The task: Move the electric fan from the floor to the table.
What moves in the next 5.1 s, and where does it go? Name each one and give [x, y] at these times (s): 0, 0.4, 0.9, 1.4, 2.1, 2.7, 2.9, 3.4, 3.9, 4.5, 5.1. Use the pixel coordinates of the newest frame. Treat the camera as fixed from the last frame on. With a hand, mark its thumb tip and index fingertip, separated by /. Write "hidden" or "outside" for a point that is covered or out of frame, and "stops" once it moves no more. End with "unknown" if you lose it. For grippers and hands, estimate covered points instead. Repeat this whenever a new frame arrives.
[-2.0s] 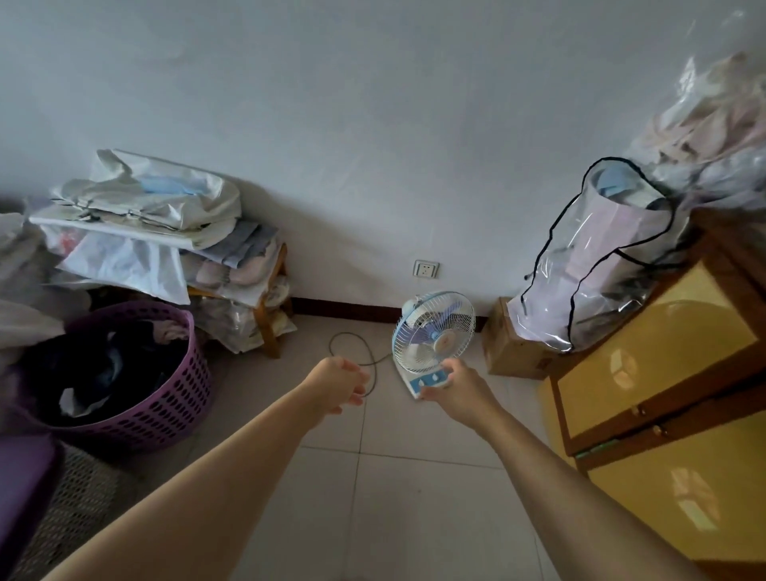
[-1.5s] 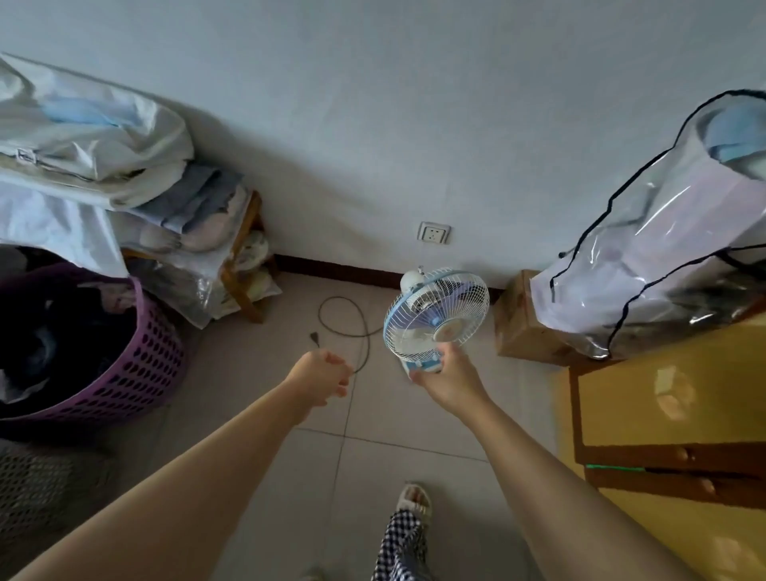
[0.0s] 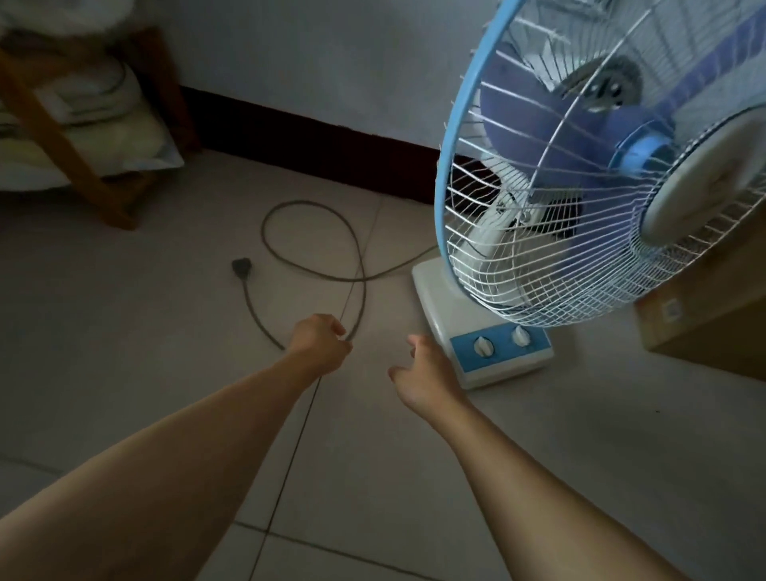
white and blue electric fan with cord: [569, 192] [569, 192] [569, 192] [569, 192] [522, 207] [503, 214] [495, 213] [492, 213] [484, 227] [478, 225] [491, 199]
left hand: [349, 341]/[340, 331] [342, 339]/[335, 326] [330, 286]/[347, 273] [345, 304]/[340, 303] [431, 345]/[433, 339] [420, 326]/[405, 329] [425, 311]/[404, 323] [426, 307]/[395, 313] [414, 315]/[374, 330] [419, 304]/[391, 318] [422, 294]/[397, 309]
right hand: [391, 367]/[408, 335] [418, 362]/[421, 332] [408, 346]/[413, 320] [416, 355]/[426, 327] [501, 350]/[538, 328] [460, 350]/[512, 345] [485, 320]/[515, 341] [477, 310]/[500, 338] [473, 333]/[485, 364] [472, 317]/[503, 327] [482, 308]/[519, 312]

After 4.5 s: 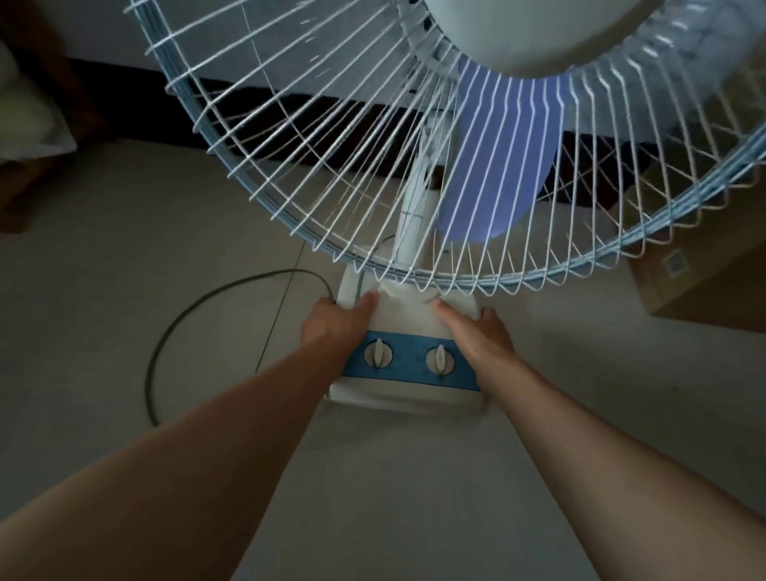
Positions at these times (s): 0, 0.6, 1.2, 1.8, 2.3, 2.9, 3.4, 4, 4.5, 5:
white and blue electric fan with cord: [425, 174] [430, 130] outside hidden hidden hidden hidden hidden hidden hidden
left hand: [370, 285]/[342, 307] [364, 268]/[338, 292] outside/[301, 87] unknown
right hand: [435, 294]/[479, 305] [440, 277]/[493, 282] outside/[627, 42] unknown

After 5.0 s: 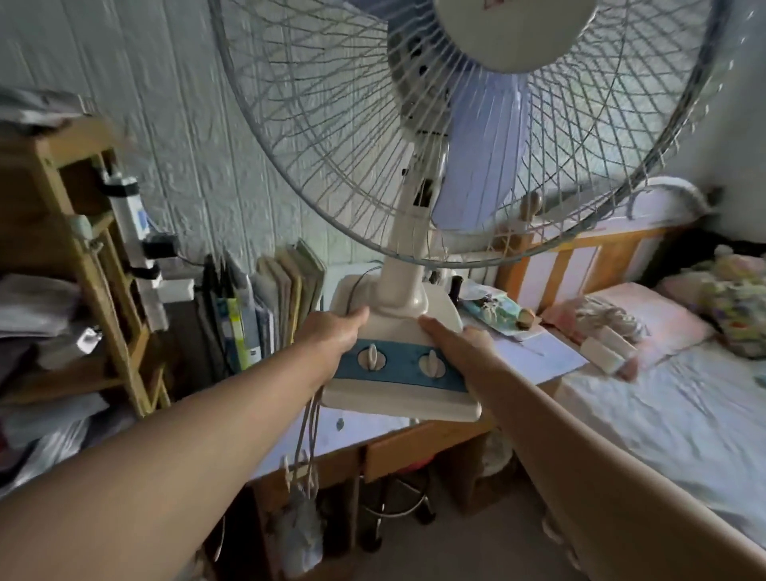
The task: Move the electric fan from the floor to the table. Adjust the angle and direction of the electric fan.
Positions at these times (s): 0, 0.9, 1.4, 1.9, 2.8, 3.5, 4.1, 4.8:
white and blue electric fan with cord: [426, 177] [412, 232] [429, 273] [425, 290] [428, 294] [437, 288] [448, 277] [448, 277]
left hand: [370, 303]/[337, 324] [389, 301]/[371, 325] [408, 332]/[387, 354] [409, 348]/[396, 369] [412, 350]/[389, 365] [417, 355]/[405, 364] [391, 357]/[397, 364] [344, 306]/[340, 312]
right hand: [418, 314]/[439, 338] [419, 304]/[432, 313] [437, 332]/[447, 341] [437, 344]/[449, 352] [438, 347]/[454, 356] [443, 342]/[457, 352] [426, 360]/[438, 348] [380, 347]/[400, 342]

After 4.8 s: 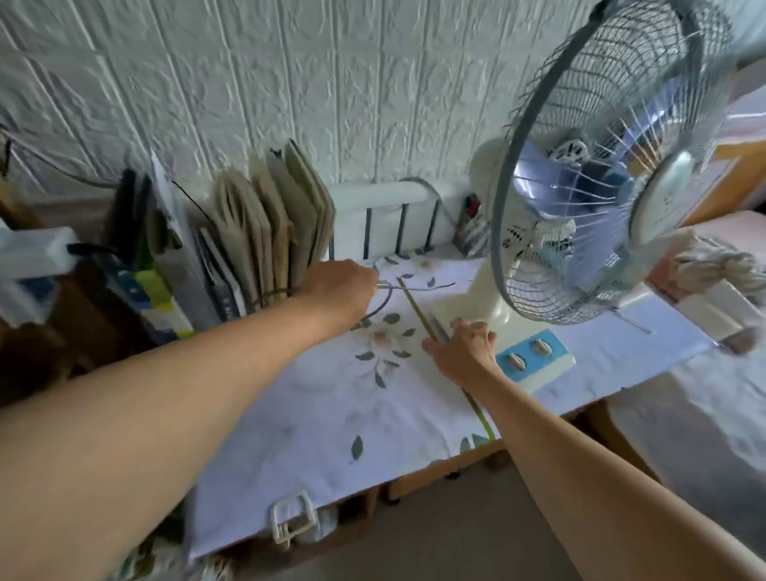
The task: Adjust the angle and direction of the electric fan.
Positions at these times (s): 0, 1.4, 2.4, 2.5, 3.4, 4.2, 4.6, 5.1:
white and blue electric fan with cord: [557, 216] [557, 216] [567, 224] [570, 227] [570, 236] [575, 237] [589, 222] [594, 218]
left hand: [365, 275]/[358, 284] [452, 319]/[452, 284] [523, 285]/[502, 258] [530, 288]/[509, 258] [527, 299]/[536, 278] [568, 309]/[543, 286] [525, 301]/[512, 258] [516, 250]/[527, 214]
right hand: [423, 338]/[453, 325] [453, 355]/[489, 328] [519, 366]/[513, 324] [529, 365]/[524, 325] [478, 359]/[518, 331] [531, 391]/[537, 333] [539, 349]/[574, 310] [543, 237]/[637, 207]

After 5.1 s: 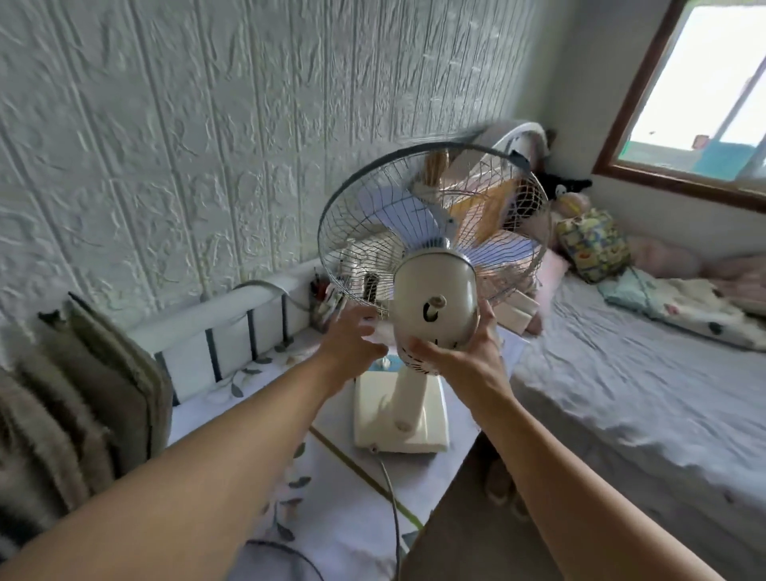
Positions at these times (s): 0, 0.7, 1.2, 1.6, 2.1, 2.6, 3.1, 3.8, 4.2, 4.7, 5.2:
left hand: [382, 348]/[378, 308] [413, 400]/[401, 361] [422, 394]/[412, 365] [437, 380]/[415, 361] [422, 378]/[409, 340] [408, 338]/[417, 337] [411, 343]/[410, 339] stops
right hand: [406, 346]/[460, 293] [421, 459]/[442, 398] [434, 444]/[420, 409] [445, 423]/[427, 400] [432, 394]/[467, 351] [418, 340]/[498, 295] [426, 332]/[490, 291] [429, 328]/[489, 292] [428, 329]/[488, 291] [429, 327]/[487, 288] [430, 315]/[483, 281]

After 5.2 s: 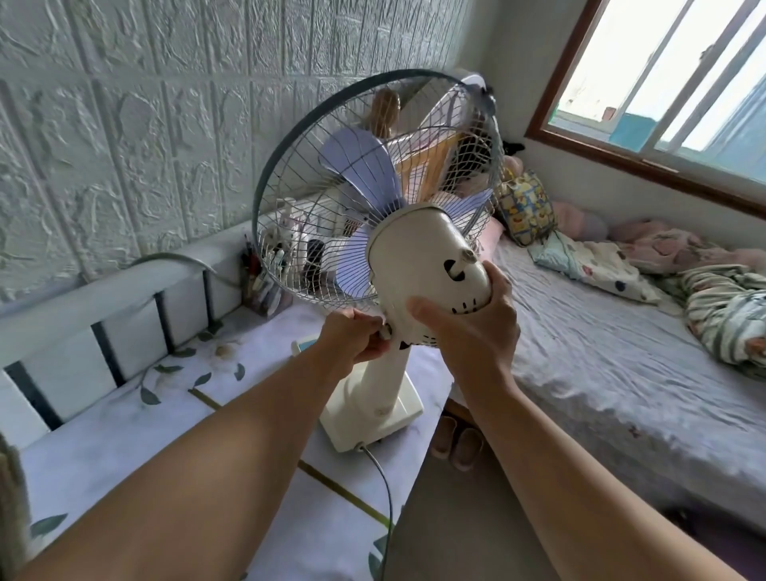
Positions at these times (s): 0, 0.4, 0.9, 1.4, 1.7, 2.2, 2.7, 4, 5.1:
white and blue electric fan with cord: [401, 264] [389, 263] [386, 262] [385, 262] [383, 260] [384, 258] [382, 259] [381, 258] [384, 269]
left hand: [381, 322]/[379, 322] [381, 322]/[381, 324] [381, 322]/[384, 324] [382, 338]/[378, 332] [378, 324]/[380, 343] [380, 331]/[380, 345] [371, 344]/[370, 345] [392, 316]/[386, 325] [365, 319]/[366, 341]
right hand: [412, 301]/[471, 256] [402, 277]/[451, 239] [397, 274]/[452, 237] [395, 276]/[453, 236] [395, 276]/[449, 239] [397, 275]/[452, 238] [396, 276]/[449, 240] [395, 276]/[450, 238] [399, 281]/[464, 240]

